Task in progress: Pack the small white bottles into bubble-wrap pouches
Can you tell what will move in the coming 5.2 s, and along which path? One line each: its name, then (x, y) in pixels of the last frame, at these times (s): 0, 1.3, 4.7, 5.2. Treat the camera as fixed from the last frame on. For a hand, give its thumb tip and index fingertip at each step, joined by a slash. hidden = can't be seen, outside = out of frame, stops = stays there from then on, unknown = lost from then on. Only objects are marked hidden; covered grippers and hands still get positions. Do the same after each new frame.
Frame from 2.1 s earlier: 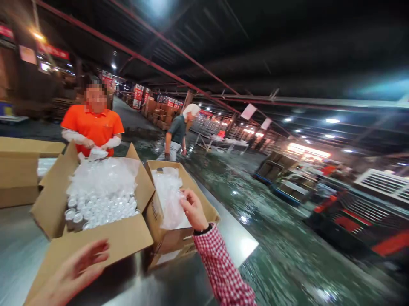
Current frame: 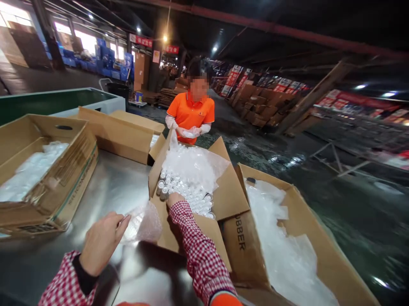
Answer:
bubble-wrap pouch: (142, 225) (151, 262) hidden hidden
left hand: (129, 217)/(123, 231) (158, 218)/(149, 235) unknown

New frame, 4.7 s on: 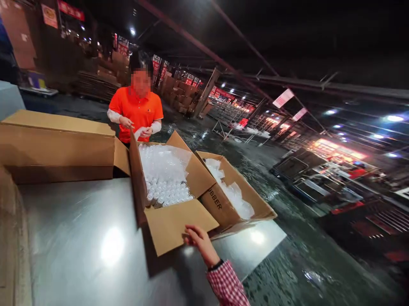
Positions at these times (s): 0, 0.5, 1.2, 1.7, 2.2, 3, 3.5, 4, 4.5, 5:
bubble-wrap pouch: hidden hidden (180, 188) (185, 240) (170, 260) (152, 250) (162, 282) outside outside outside
small white bottle: hidden hidden hidden hidden hidden (169, 193) (172, 220) (176, 259) outside outside
right hand: (187, 227)/(184, 227) (170, 182)/(169, 176) (194, 185)/(191, 186) (194, 208)/(191, 212) (179, 242)/(174, 240) (171, 196)/(171, 191) unknown

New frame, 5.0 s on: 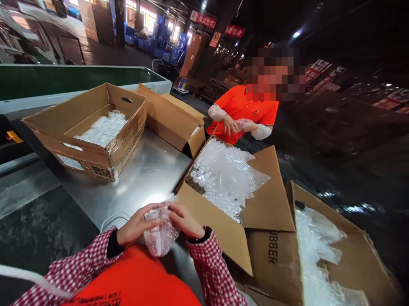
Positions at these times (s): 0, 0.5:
bubble-wrap pouch: (160, 231) (161, 208)
small white bottle: (158, 236) (161, 216)
left hand: (159, 218)/(161, 205) (151, 199)/(149, 202)
right hand: (166, 210)/(160, 210) (164, 217)/(161, 220)

